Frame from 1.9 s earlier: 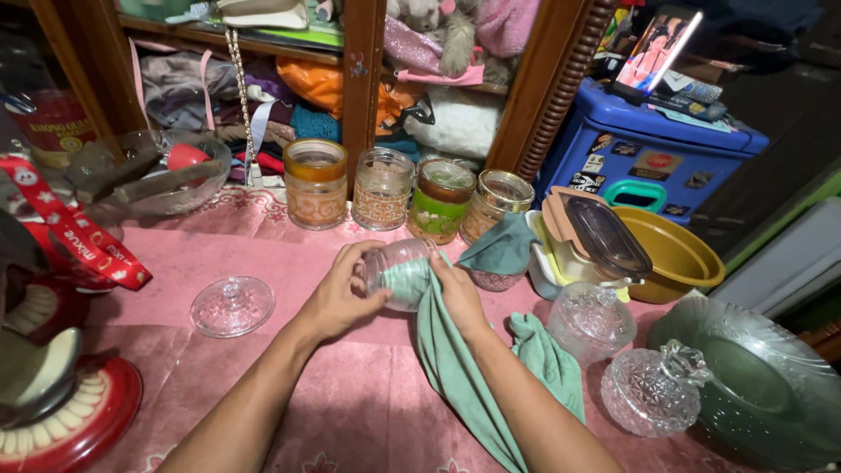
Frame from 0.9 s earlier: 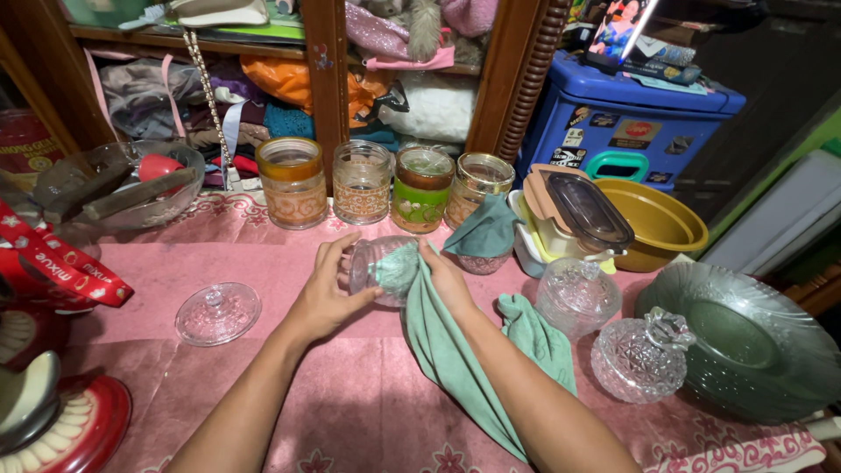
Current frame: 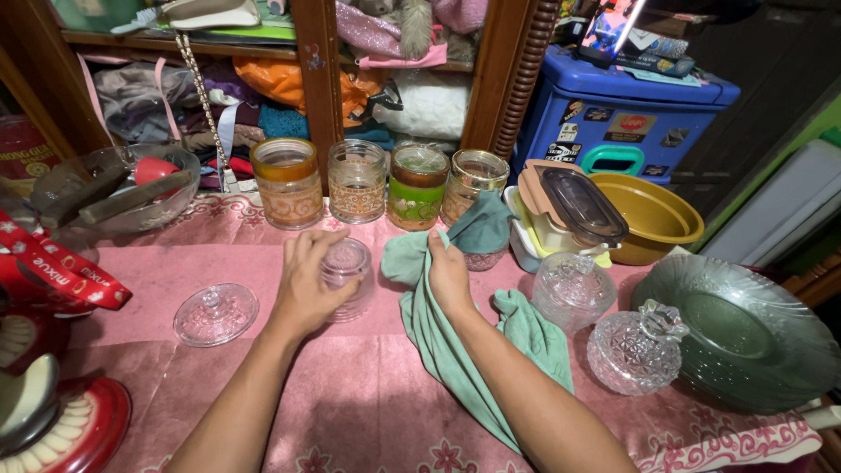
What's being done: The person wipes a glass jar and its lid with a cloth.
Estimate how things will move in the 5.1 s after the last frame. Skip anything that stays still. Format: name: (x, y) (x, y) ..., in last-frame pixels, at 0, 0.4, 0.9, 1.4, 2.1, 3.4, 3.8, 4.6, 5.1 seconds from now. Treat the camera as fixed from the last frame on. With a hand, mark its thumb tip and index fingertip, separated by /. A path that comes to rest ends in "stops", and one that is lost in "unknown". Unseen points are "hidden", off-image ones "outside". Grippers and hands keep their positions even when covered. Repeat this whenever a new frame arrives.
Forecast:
clear ribbed glass jar: (346, 277) (324, 274) (324, 274) (324, 274) (340, 281) (340, 288) (343, 277) (351, 280) (325, 290)
light green cloth: (436, 335) (431, 349) (438, 363) (432, 327) (426, 319) (417, 369) (425, 364) (429, 362) (400, 371)
left hand: (357, 284)/(342, 234) (401, 298)/(397, 253) (385, 285)/(381, 275) (344, 258)/(283, 225) (364, 297)/(340, 240) (372, 301)/(354, 245) (374, 294)/(344, 230) (359, 267)/(342, 236) (332, 254)/(339, 242)
right hand: (435, 232)/(412, 245) (420, 241)/(392, 251) (395, 255)/(388, 281) (441, 226)/(429, 252) (428, 216)/(417, 234) (365, 266)/(362, 239) (392, 258)/(376, 253) (394, 245)/(391, 244) (349, 284)/(353, 245)

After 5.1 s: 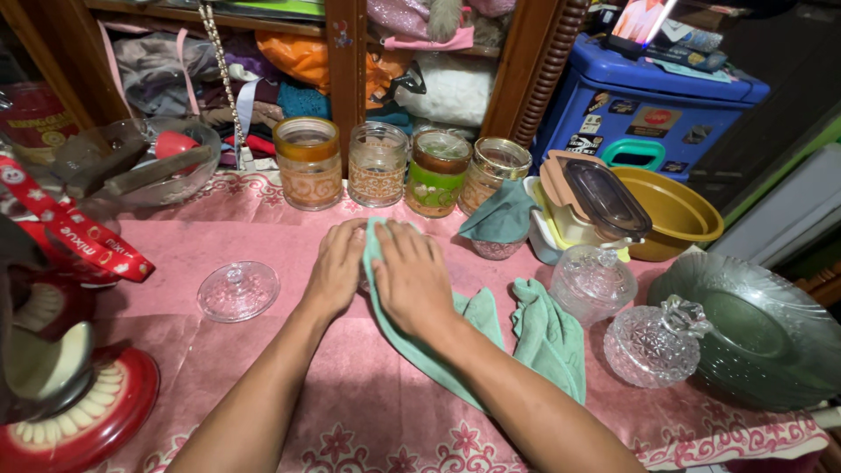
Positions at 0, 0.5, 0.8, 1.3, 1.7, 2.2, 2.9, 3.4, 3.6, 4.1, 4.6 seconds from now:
clear ribbed glass jar: (364, 267) (373, 279) (356, 248) (373, 267) (389, 283) (361, 261) (356, 281) (390, 277) (371, 266) (387, 278) (385, 279)
light green cloth: (423, 352) (429, 348) (428, 346) (426, 346) (450, 352) (420, 349) (424, 363) (450, 354) (434, 363) (448, 354) (426, 355)
left hand: (358, 233)/(363, 222) (375, 239)/(375, 219) (381, 248)/(361, 220) (377, 242)/(377, 222) (395, 259)/(403, 233) (360, 227)/(371, 222) (366, 235)/(377, 234) (391, 249)/(390, 237) (375, 236)/(371, 222) (392, 251)/(379, 219) (361, 233)/(366, 204)
right hand: (376, 264)/(381, 225) (388, 269)/(392, 226) (369, 295)/(384, 222) (391, 257)/(396, 227) (419, 241)/(406, 241) (373, 263)/(389, 225) (372, 282)/(378, 232) (418, 241)/(398, 252) (388, 265)/(403, 228) (413, 242)/(407, 254) (377, 262)/(370, 228)

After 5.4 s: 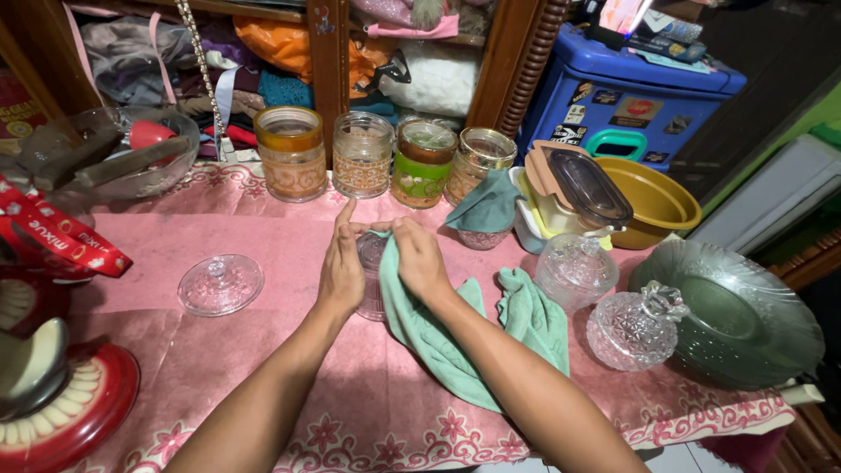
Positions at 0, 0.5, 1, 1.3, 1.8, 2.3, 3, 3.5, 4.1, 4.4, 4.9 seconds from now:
clear ribbed glass jar: (371, 275) (369, 272) (339, 220) (336, 256) (349, 249) (346, 247) (364, 244) (353, 258) (338, 260) (354, 260) (341, 253)
light green cloth: (434, 339) (428, 339) (415, 325) (407, 342) (425, 341) (415, 338) (425, 341) (419, 344) stops
left hand: (342, 229)/(350, 198) (326, 219)/(339, 203) (282, 214)/(314, 204) (309, 204)/(342, 208) (285, 205)/(322, 208) (343, 218)/(341, 209) (355, 229)/(354, 218) (361, 230)/(346, 206) (329, 214)/(323, 214) (348, 223)/(342, 210) (329, 218)/(328, 221)
right hand: (398, 222)/(379, 229) (394, 226)/(401, 233) (331, 284)/(317, 257) (349, 263)/(337, 239) (394, 228)/(387, 224) (370, 249)/(364, 229) (395, 228)/(391, 205) (375, 245)/(383, 211) (345, 264)/(340, 221) (378, 235)/(380, 214) (369, 253)/(381, 221)

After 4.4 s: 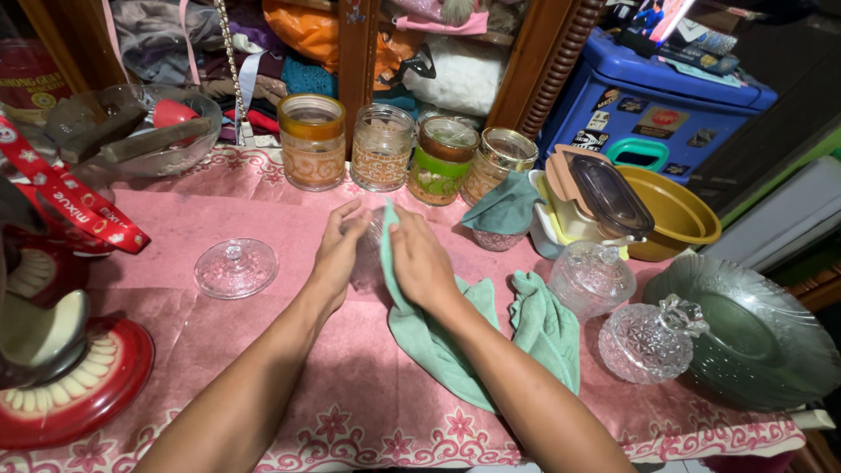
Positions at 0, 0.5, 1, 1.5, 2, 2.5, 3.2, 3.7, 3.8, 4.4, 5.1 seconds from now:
clear ribbed glass jar: (369, 252) (369, 242) (369, 246) (386, 274) (379, 266) (354, 244) (362, 250) (387, 262) stops
clear glass lid with knob: (236, 267) (236, 267) (236, 267) (236, 267) (236, 267) (236, 267) (236, 267) (253, 273) (254, 267) (287, 205) (384, 223)
light green cloth: (431, 342) (425, 341) (425, 338) (443, 348) (441, 346) (432, 340) (449, 346) stops
left hand: (366, 215)/(360, 202) (347, 210)/(345, 212) (369, 217)/(363, 204) (391, 247)/(364, 200) (386, 234)/(349, 194) (336, 206)/(352, 205) (340, 213)/(333, 192) (252, 256)/(214, 229) (280, 280)/(226, 243) (316, 223)/(255, 188) (400, 252)/(370, 194)
right hand: (396, 229)/(398, 208) (386, 246)/(399, 215) (397, 234)/(406, 204) (411, 223)/(386, 225) (404, 228)/(392, 219) (400, 247)/(390, 212) (415, 227)/(416, 229) (398, 270)/(406, 252) stops

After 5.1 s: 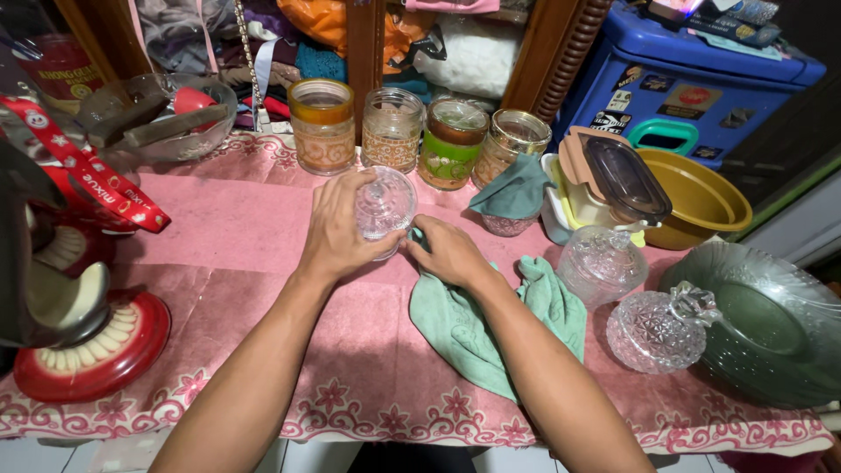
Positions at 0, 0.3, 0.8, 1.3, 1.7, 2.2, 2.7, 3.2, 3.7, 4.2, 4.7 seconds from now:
clear ribbed glass jar: (385, 238) (385, 238) (385, 238) (385, 238) (385, 238) (376, 234) (315, 210) (251, 178) (243, 151) (226, 162) (201, 176)
clear glass lid with knob: (384, 202) (387, 210) (383, 208) (382, 209) (381, 208) (376, 204) (313, 183) (248, 160) (241, 136) (225, 145) (196, 158)
left hand: (401, 231)/(370, 173) (402, 235)/(377, 179) (402, 233)/(373, 176) (400, 230)/(374, 176) (396, 231)/(370, 172) (385, 252)/(353, 166) (340, 211)/(290, 166) (283, 179)/(211, 150) (273, 155)/(210, 123) (260, 167)/(189, 134) (237, 178)/(154, 152)

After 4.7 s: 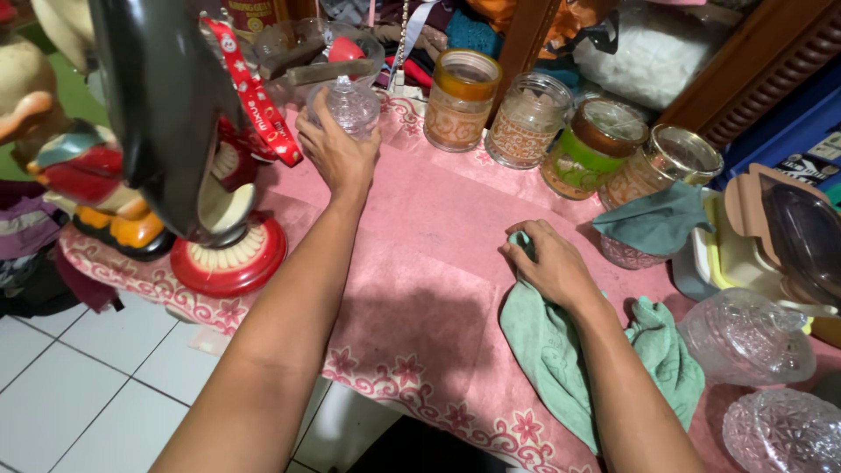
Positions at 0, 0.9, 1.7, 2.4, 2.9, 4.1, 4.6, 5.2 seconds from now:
clear ribbed glass jar: (348, 118) (294, 124) (301, 128) stops
clear glass lid with knob: (347, 100) (291, 102) (299, 100) stops
light green cloth: (547, 344) (543, 347) (565, 354) (608, 364) stops
dark teal cloth: (654, 218) (654, 218) (654, 218) (649, 217) (664, 210) (596, 205) (555, 205) hidden
patterned jar with amber lid: (460, 100) (460, 100) (460, 100) (475, 98) (474, 100) (490, 210) (492, 209) (517, 214)
left hand: (377, 129)/(319, 86) (335, 122)/(243, 108) (457, 142)/(455, 82) (494, 113)/(467, 54) (495, 111)/(466, 61) (488, 236)/(503, 154) (485, 234)/(491, 159) (510, 273)/(517, 156)
right hand: (505, 249)/(513, 235) (505, 250)/(512, 235) (522, 238)/(528, 226) (673, 218)/(692, 196) (686, 212)/(727, 187) (572, 233)/(614, 198) (548, 222)/(569, 204) (536, 221)/(569, 173)

